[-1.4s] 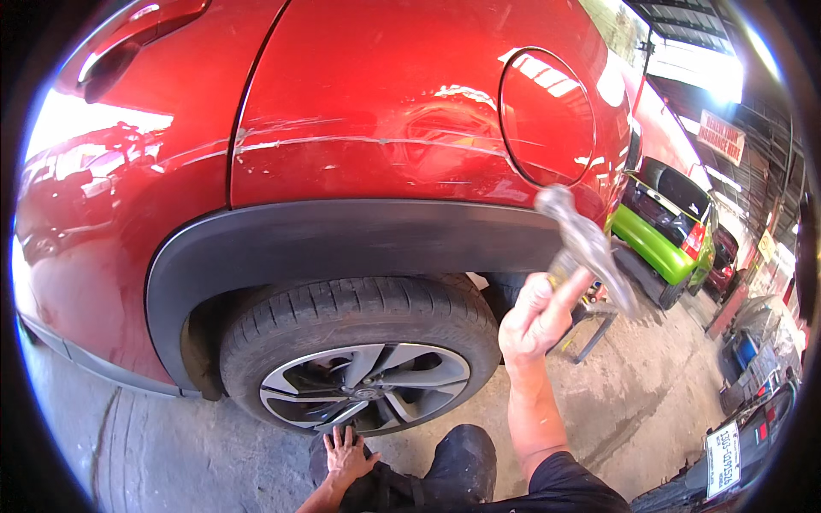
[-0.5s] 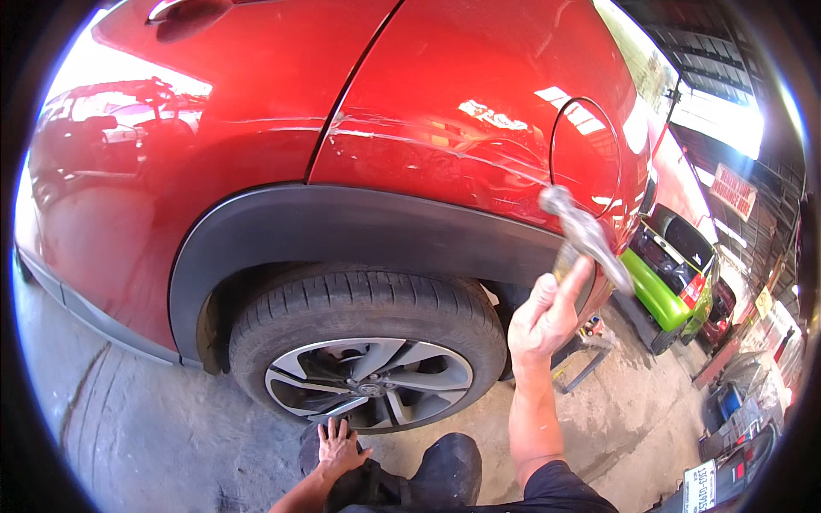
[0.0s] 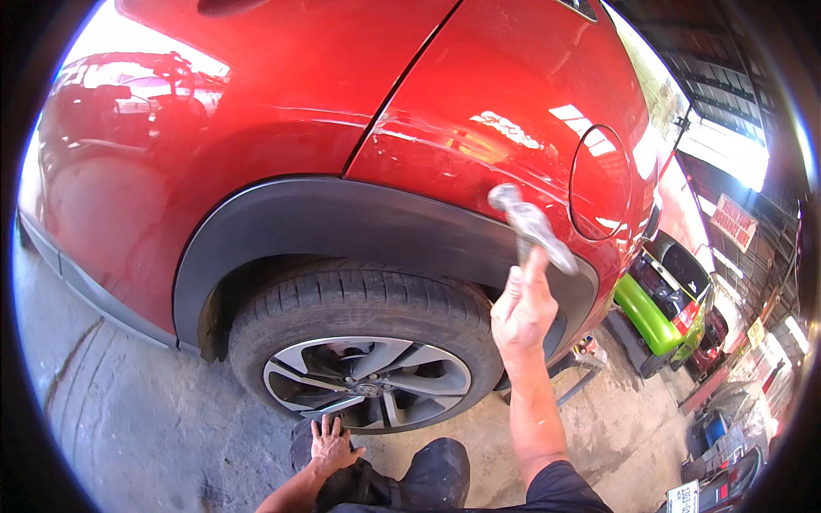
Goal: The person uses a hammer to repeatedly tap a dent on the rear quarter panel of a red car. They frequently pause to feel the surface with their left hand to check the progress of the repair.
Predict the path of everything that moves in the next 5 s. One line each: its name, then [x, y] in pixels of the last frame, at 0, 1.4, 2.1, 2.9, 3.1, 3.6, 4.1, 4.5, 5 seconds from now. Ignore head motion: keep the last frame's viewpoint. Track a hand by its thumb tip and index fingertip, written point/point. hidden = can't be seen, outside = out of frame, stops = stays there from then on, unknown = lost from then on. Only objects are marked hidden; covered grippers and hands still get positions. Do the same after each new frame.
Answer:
metal body hammer: [530, 227] [435, 183] [358, 445] [367, 461] [364, 461] [373, 465] [378, 471] [381, 469] [372, 466]
left hand: [364, 450]/[347, 429] [368, 448]/[351, 427] [292, 421]/[289, 420] [550, 166]/[541, 78] [577, 104]/[557, 39] [545, 232]/[571, 186] [619, 182]/[624, 138] [582, 250]/[601, 194] [451, 169]/[419, 90]
right hand: [518, 276]/[536, 245] [474, 235]/[435, 177] [378, 452]/[379, 436] [382, 483]/[388, 483] [379, 485]/[385, 484] [388, 484]/[392, 484] [397, 488]/[401, 486] [398, 486]/[402, 485] [389, 485]/[394, 485]

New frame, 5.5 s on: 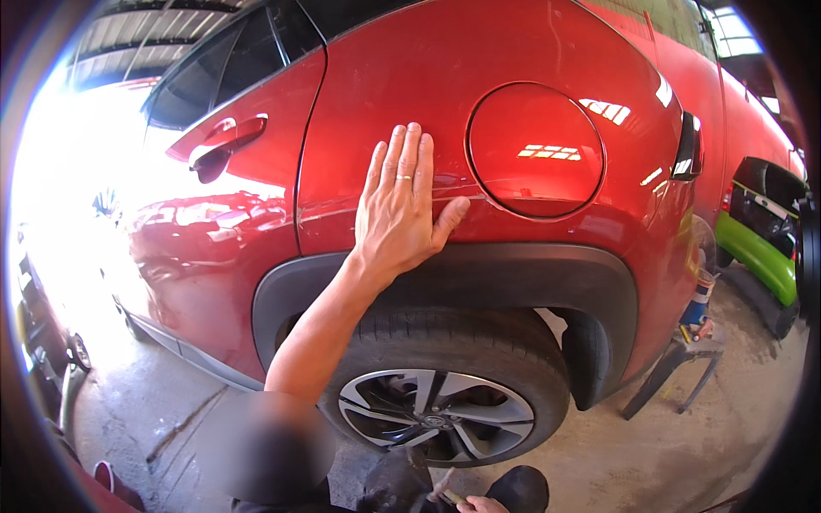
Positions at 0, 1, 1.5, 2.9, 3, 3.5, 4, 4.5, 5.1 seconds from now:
metal body hammer: [443, 489] [485, 106] [489, 125] [441, 52] [440, 110] [468, 101] [478, 60] [501, 58] [486, 70]
left hand: [466, 200]/[423, 137] [396, 241]/[346, 194] [397, 241]/[346, 195] unknown
right hand: [462, 503]/[470, 496] [528, 167]/[517, 132] [523, 182]/[513, 118] [488, 118]/[447, 52] [493, 156]/[454, 107] [499, 162]/[464, 107] [513, 129]/[485, 71] [534, 133]/[515, 73] [517, 138]/[507, 76]

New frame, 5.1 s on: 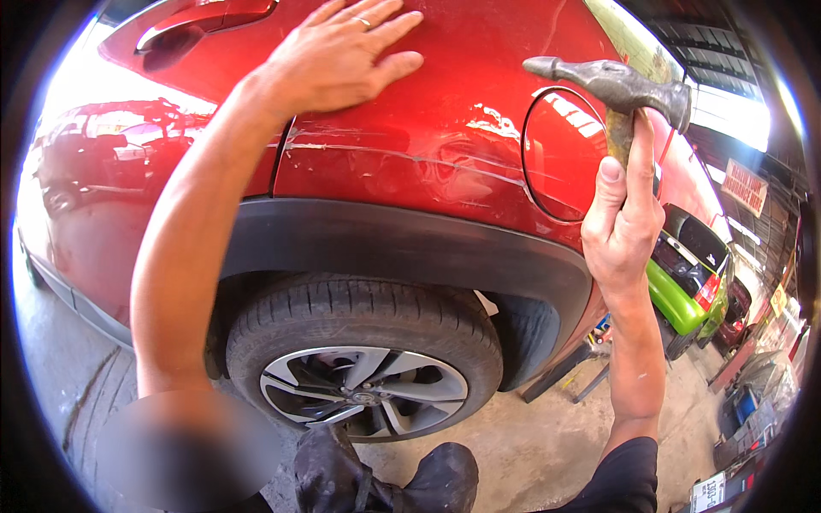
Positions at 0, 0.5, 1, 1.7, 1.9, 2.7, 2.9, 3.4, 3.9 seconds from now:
metal body hammer: [617, 91] [541, 71] [557, 75] [558, 70] [579, 90] [641, 90] [544, 111] [589, 102] [611, 106]
right hand: [610, 159]/[632, 109] [568, 148]/[563, 90] [565, 148]/[574, 93] [579, 144]/[578, 89] [591, 148]/[601, 95] [609, 160]/[634, 112] [562, 177]/[557, 125] [581, 168]/[592, 116] [580, 173]/[604, 126]

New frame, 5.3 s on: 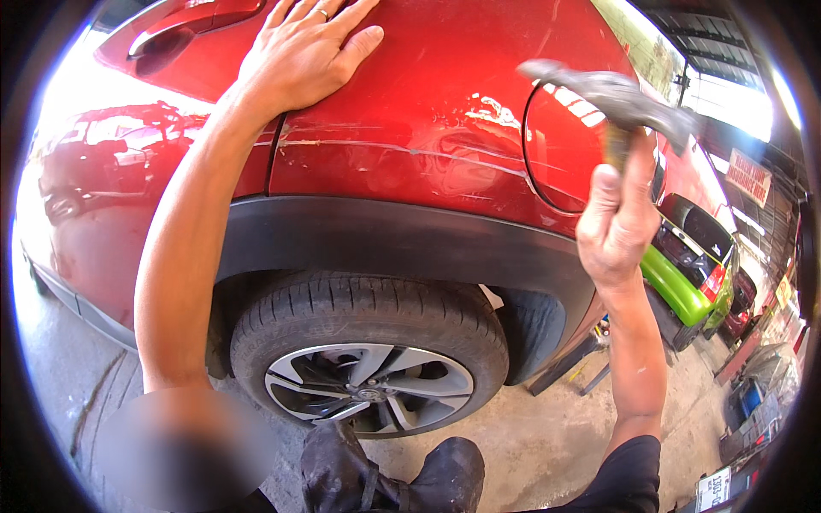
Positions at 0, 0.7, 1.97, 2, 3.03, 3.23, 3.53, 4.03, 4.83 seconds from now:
metal body hammer: [616, 103] [630, 123] [561, 205] [580, 209] [638, 252] [598, 212] [615, 213] [569, 205] [638, 257]
right hand: [601, 161]/[628, 119] [609, 169]/[638, 128] [578, 252]/[594, 222] [573, 249]/[586, 218] [588, 266]/[611, 243] [576, 252]/[587, 233] [582, 250]/[609, 218] [580, 251]/[595, 223] [586, 265]/[608, 242]

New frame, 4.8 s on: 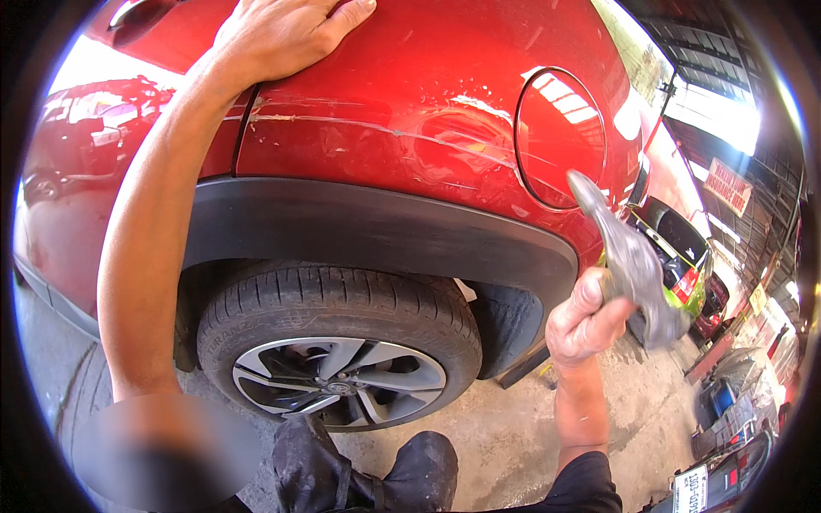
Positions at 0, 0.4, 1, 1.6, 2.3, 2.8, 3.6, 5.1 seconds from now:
metal body hammer: [629, 260] [549, 240] [564, 238] [532, 172] [568, 161] [471, 143] [449, 365] [527, 302]
right hand: [574, 265]/[599, 243] [543, 269]/[553, 254] [540, 272]/[559, 251] [513, 228]/[521, 197] [543, 208]/[553, 171] [514, 195]/[518, 154] [436, 395]/[448, 373] [511, 347]/[524, 314]

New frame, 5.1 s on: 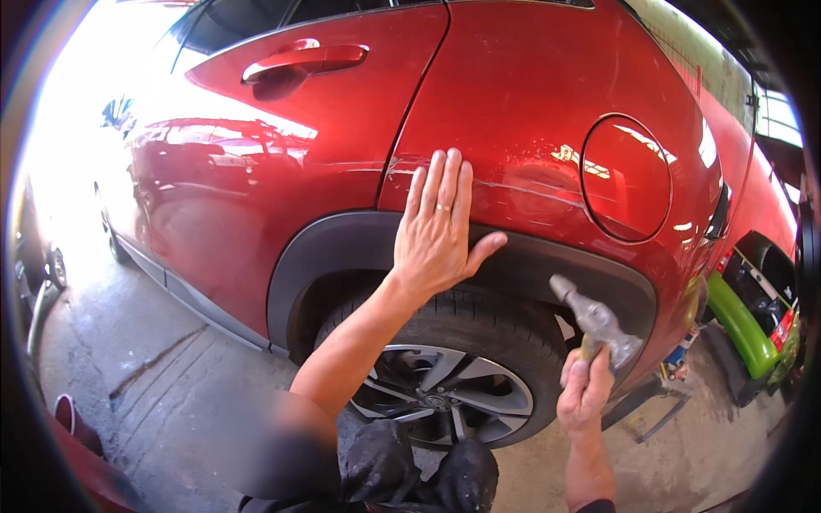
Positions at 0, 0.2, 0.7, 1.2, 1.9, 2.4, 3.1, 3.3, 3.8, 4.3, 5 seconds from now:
metal body hammer: [595, 323] [629, 257] [615, 163] [531, 196] [527, 180] [529, 186] [468, 183] [530, 190] [599, 162] [598, 132] [645, 153]
left hand: [504, 237]/[464, 165] [472, 273]/[440, 205] [490, 241]/[447, 170] [482, 411]/[476, 372] [444, 482]/[440, 474] [444, 482]/[440, 474] [442, 482]/[437, 475] [442, 482]/[438, 474] [439, 482]/[436, 475] stops
right hand: [579, 362]/[593, 334] [609, 308]/[624, 272] [610, 235]/[619, 181] [560, 247]/[536, 209] [543, 233]/[529, 193] [528, 226]/[494, 199] [512, 230]/[482, 207] [506, 229]/[482, 208] [597, 215]/[604, 168] [598, 209]/[605, 153] [604, 219]/[611, 172]

